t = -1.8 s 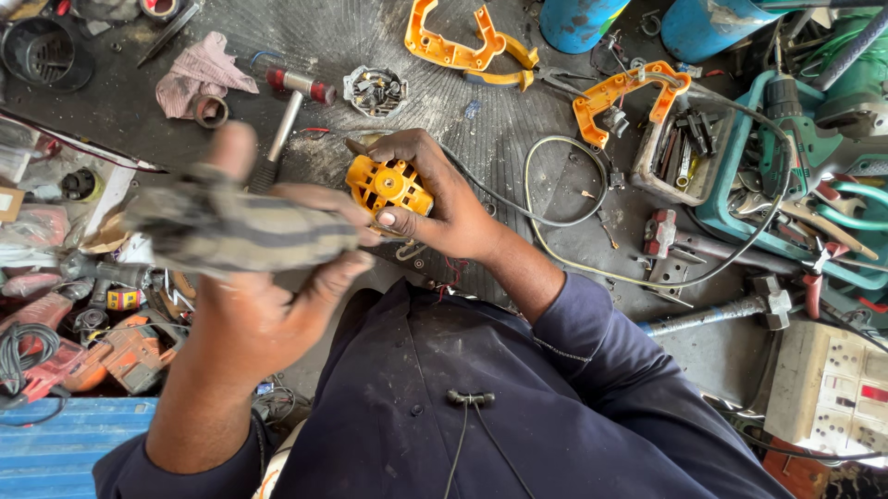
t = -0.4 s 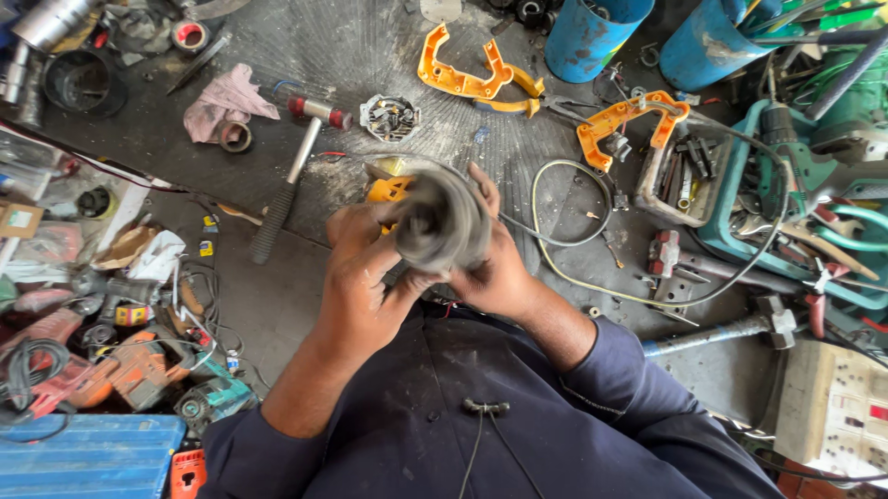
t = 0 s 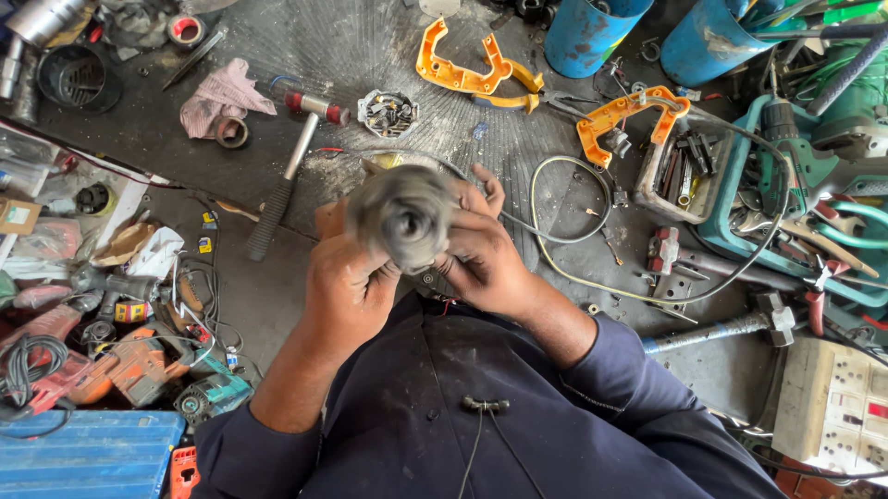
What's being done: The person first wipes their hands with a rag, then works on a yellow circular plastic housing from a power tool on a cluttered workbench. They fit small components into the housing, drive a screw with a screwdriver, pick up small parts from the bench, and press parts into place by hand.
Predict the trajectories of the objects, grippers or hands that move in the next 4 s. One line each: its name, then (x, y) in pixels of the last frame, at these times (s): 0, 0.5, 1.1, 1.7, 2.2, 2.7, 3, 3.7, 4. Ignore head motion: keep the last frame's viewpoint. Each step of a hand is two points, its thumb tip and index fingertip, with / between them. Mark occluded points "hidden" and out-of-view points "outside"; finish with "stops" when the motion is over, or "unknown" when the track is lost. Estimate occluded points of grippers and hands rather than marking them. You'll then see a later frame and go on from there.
long screwdriver with rag-wrapped handle: (405, 219) (420, 197) (411, 213) (418, 210) (416, 210) (422, 214) (404, 214) (458, 212) (445, 251)
yellow power tool motor housing: hidden hidden hidden (372, 189) (372, 187) (380, 183) (380, 187) (380, 194) (390, 208)
left hand: (423, 248)/(421, 238) (420, 242)/(418, 237) (442, 252)/(420, 232) (431, 246)/(428, 239) (443, 253)/(423, 224) (435, 255)/(440, 239) (488, 297)/(368, 151) (501, 247)/(490, 180) (500, 292)/(483, 214)
right hand: (425, 263)/(420, 250) (419, 260)/(418, 242) (416, 266)/(418, 227) (417, 258)/(412, 233) (416, 255)/(415, 222) (433, 254)/(425, 218) (412, 260)/(412, 215) (416, 266)/(392, 219) (410, 251)/(398, 220)

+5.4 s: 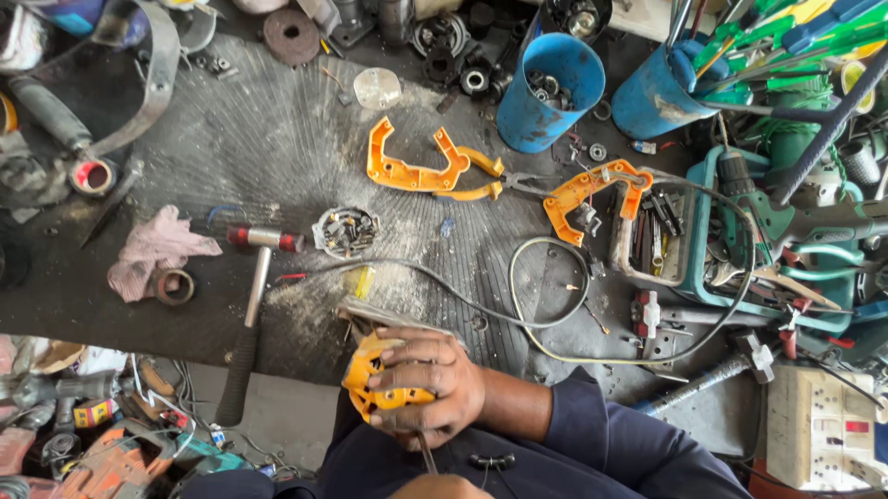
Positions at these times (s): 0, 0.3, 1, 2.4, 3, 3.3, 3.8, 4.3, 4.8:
long screwdriver with rag-wrapped handle: (427, 457) (444, 467) (471, 482) (224, 214) stops
yellow power tool motor housing: (382, 381) (383, 378) (379, 363) (400, 359) (401, 333) (403, 336) (402, 340) (396, 344) (395, 345)
small black brush holder: hidden hidden hidden hidden hidden hidden hidden (333, 236) (360, 361)
right hand: (393, 436)/(379, 420) (395, 442)/(379, 423) (405, 424)/(391, 383) (369, 376)/(462, 326) (402, 364)/(440, 288) (399, 381)/(437, 299) (392, 383)/(403, 299) (394, 390)/(430, 287) (400, 411)/(407, 302)

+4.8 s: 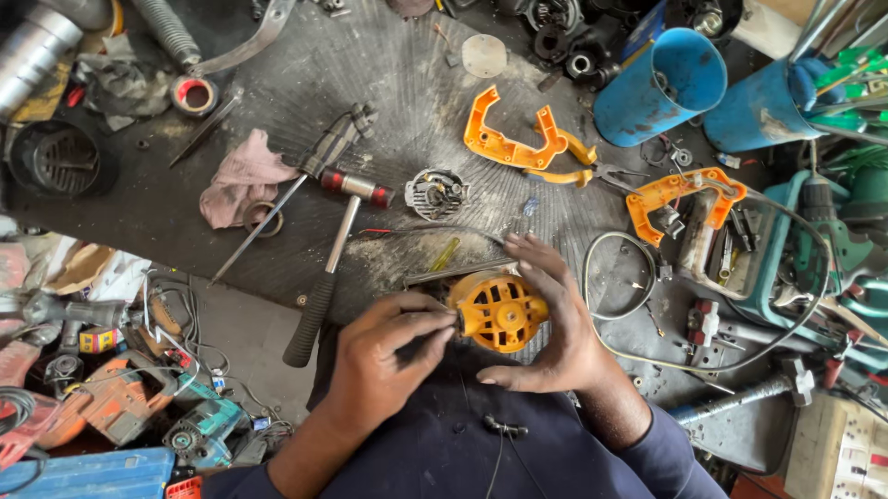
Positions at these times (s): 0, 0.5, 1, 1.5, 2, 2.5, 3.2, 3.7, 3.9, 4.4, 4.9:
left hand: (445, 335)/(446, 311) (451, 332)/(446, 314) (438, 331)/(434, 303) (394, 268)/(376, 224) (417, 183)/(412, 182) (426, 184)/(423, 180) (437, 322)/(435, 305) (449, 335)/(450, 319) (447, 334)/(442, 314) stops
right hand: (485, 376)/(525, 269) (476, 351)/(511, 254) (475, 352)/(505, 257) (473, 349)/(498, 263) (467, 349)/(493, 266) (467, 345)/(492, 264) (469, 344)/(496, 263) (472, 343)/(499, 267) (473, 344)/(497, 268) stops

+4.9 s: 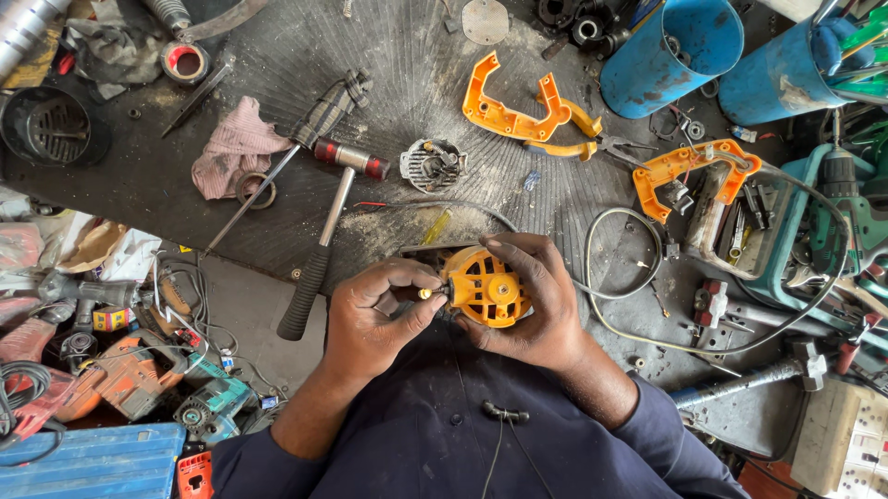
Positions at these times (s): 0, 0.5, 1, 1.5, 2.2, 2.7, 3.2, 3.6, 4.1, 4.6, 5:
left hand: (437, 304)/(434, 283) (443, 300)/(437, 284) (442, 300)/(436, 281) (438, 302)/(437, 285) (440, 299)/(435, 282) (434, 298)/(430, 283) (429, 297)/(421, 276) (432, 302)/(427, 285) (432, 158)/(432, 144) (448, 175)/(447, 159) (440, 271)/(435, 250)

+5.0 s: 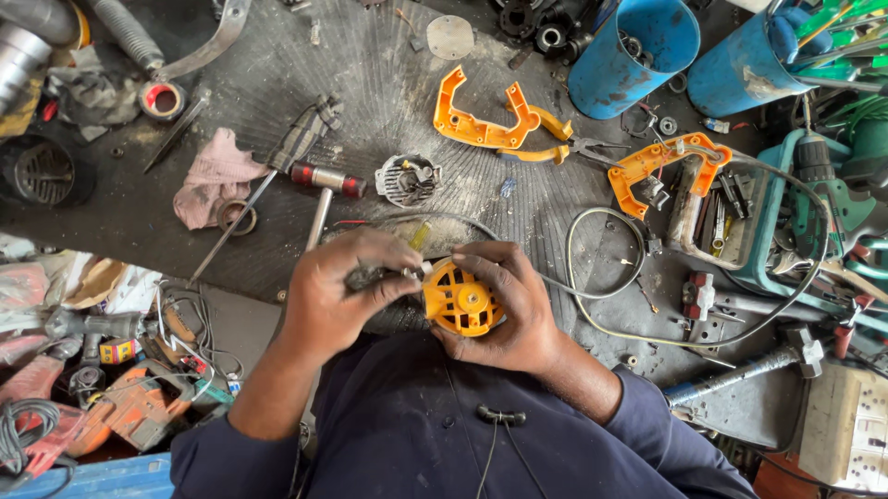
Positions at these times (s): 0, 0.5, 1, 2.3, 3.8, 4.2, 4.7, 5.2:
yellow power tool motor housing: (461, 297) (462, 297) (461, 297) (461, 299) (469, 296) (463, 295) (431, 327) (444, 303)
carbon brush with brass spring end: (419, 270) (413, 304) (420, 299) (427, 301) (424, 299) (421, 295) (417, 295) (413, 295)
small round black brush cap: hidden hidden hidden hidden (418, 172) (424, 187) (410, 289) (422, 281)
left hand: (415, 284)/(409, 263) (405, 314)/(399, 300) (415, 308)/(406, 293) (414, 311)/(416, 297) (424, 310)/(411, 308) (418, 306)/(403, 296) (407, 306)/(401, 283) (412, 293)/(418, 272)
right hand: (439, 328)/(460, 255) (445, 325)/(464, 251) (447, 320)/(466, 248) (442, 326)/(471, 252) (430, 178)/(425, 169) (436, 204)/(435, 184) (414, 310)/(415, 297) (423, 350)/(408, 256)

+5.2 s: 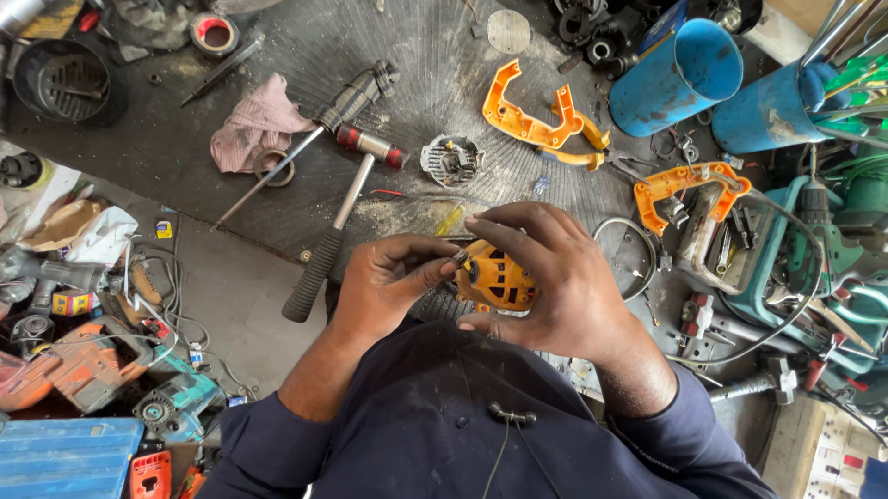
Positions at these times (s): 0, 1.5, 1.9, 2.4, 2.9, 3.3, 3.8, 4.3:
small round black brush cap: (459, 258) (470, 276) stops
left hand: (449, 269)/(455, 249) (465, 293)/(464, 276) (466, 290)/(463, 275) (461, 300)/(466, 287) (469, 294)/(460, 282) (466, 292)/(458, 273) (466, 291)/(461, 273) (453, 304)/(463, 288)
right hand: (467, 321)/(472, 224) (476, 303)/(463, 237) (477, 299)/(467, 241) (475, 298)/(474, 258) stops

